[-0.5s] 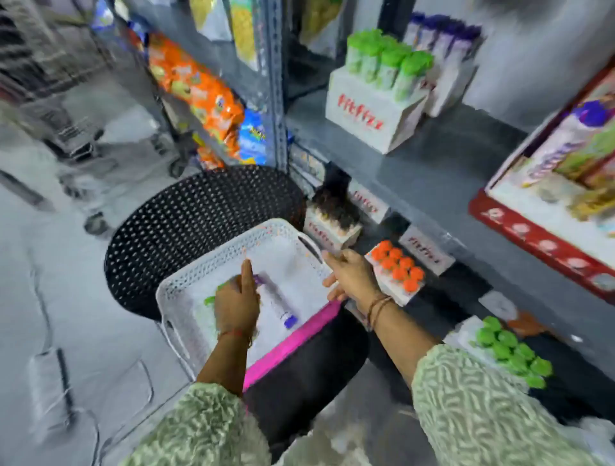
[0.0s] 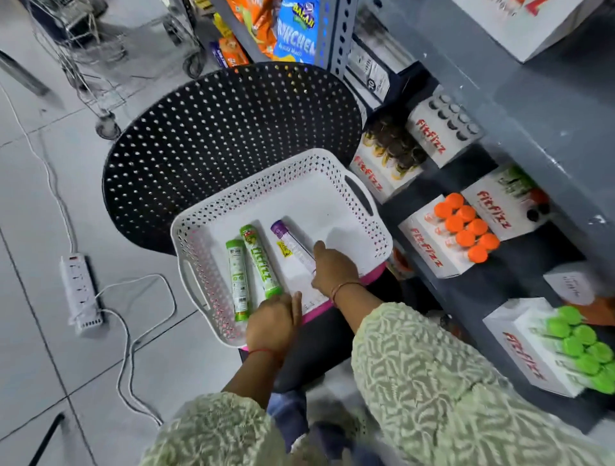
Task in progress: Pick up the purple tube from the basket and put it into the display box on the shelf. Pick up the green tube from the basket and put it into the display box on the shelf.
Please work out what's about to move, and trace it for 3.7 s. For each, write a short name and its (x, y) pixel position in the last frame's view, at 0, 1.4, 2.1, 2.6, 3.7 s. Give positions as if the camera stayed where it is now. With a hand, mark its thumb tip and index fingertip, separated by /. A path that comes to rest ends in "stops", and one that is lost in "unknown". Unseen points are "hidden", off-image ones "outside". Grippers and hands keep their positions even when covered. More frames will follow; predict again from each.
left hand: (298, 290)/(291, 303) outside outside outside (283, 303)/(274, 299)

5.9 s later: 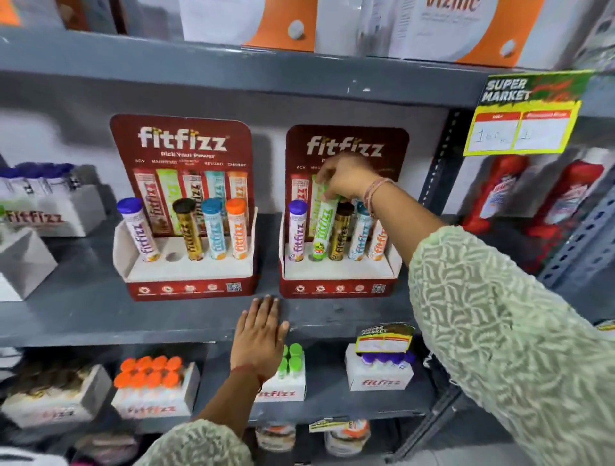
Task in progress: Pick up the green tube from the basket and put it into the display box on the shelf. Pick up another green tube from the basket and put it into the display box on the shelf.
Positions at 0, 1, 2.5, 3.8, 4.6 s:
green fitfizz tube: (324, 226) (311, 225) stops
green fitfizz tube: hidden hidden outside (139, 219) (148, 228)
left hand: (287, 323)/(273, 294) (256, 314)/(253, 301) outside (162, 331)/(162, 313) (151, 333)/(157, 302)
right hand: (323, 197)/(317, 185) (306, 219)/(296, 187) outside (148, 192)/(129, 188) (153, 210)/(151, 197)

